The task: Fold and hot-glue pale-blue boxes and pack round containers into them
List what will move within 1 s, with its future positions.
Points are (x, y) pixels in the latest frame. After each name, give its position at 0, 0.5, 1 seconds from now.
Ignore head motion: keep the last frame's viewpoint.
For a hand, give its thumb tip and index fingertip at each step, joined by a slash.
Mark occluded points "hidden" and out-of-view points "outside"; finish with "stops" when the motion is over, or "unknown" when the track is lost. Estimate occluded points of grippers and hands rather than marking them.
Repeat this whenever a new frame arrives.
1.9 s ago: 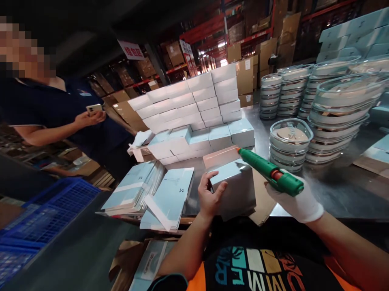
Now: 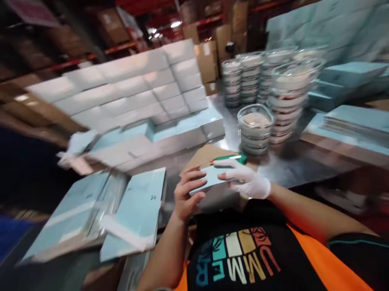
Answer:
pale-blue cardboard box: (213, 181) (206, 182) (220, 161)
left hand: (203, 197)/(205, 185) (202, 195)/(204, 183) (203, 187)/(200, 174)
right hand: (224, 186)/(216, 180) (222, 183)/(211, 180) (229, 155)/(229, 153)

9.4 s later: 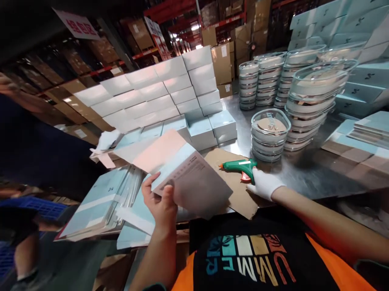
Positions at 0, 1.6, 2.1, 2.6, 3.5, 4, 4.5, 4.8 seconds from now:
green hot-glue gun: (243, 167) hidden (249, 156) (252, 176) stops
pale-blue cardboard box: (190, 179) (213, 168) (217, 180) (223, 177) (194, 132) (270, 112) (224, 151) (225, 173)
round clear glass container: (270, 124) (270, 124) (270, 124) (270, 124) (270, 124) (282, 124) (301, 122) (222, 161)
left hand: (170, 183)/(158, 175) (207, 168)/(196, 160) (190, 165)/(185, 160) (204, 167)/(201, 160) (187, 148)/(161, 123) (262, 142)/(265, 138) (216, 176)/(200, 159) (222, 198)/(210, 183)

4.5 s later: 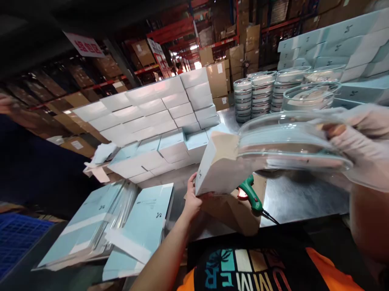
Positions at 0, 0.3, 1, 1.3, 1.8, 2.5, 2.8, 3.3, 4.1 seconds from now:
green hot-glue gun: (250, 190) (250, 190) (250, 190) (250, 190) (250, 190) (241, 168) (246, 162) (232, 192) (246, 167)
pale-blue cardboard box: (220, 166) (222, 189) (215, 195) (217, 192) (188, 197) (193, 199) (193, 199) (212, 189) (207, 188)
round clear glass container: (292, 145) (218, 177) hidden hidden hidden hidden hidden hidden hidden
left hand: (212, 193)/(196, 174) (219, 217)/(207, 200) (209, 210)/(202, 192) (207, 210)/(202, 192) (177, 202)/(170, 193) (182, 202)/(174, 193) (184, 200)/(176, 192) (208, 193)/(199, 184) (204, 193)/(195, 185)
right hand: (320, 126)/(318, 126) (239, 183)/(231, 163) (224, 182)/(228, 165) (230, 174)/(231, 165) (262, 171)/(260, 176) (250, 185)/(246, 166) (252, 181)/(254, 163) (230, 196)/(228, 194) (239, 179)/(241, 179)

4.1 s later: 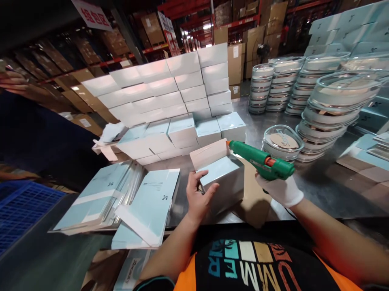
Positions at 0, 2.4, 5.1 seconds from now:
green hot-glue gun: (263, 161) (250, 170) hidden
pale-blue cardboard box: (220, 178) (208, 121) (206, 120)
pale-blue cardboard box: (149, 206) (155, 203) (220, 176)
left hand: (216, 182)/(207, 173) (153, 193)/(136, 189) (214, 189)/(200, 173)
right hand: (253, 171)/(255, 172) (216, 118)/(217, 119) (238, 159)/(227, 157)

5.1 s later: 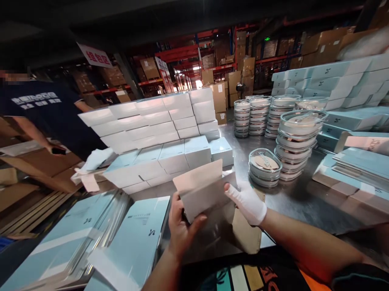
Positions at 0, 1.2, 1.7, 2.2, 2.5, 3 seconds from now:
green hot-glue gun: hidden hidden (228, 200) (250, 193) (248, 175) (253, 213)
pale-blue cardboard box: (208, 202) (200, 213) (209, 198) (206, 207) (205, 212) (220, 213)
left hand: (204, 216)/(190, 200) (182, 198)/(177, 189) (210, 206)/(198, 194) (201, 207)/(190, 196) (191, 208)/(183, 197) (197, 205)/(195, 192)

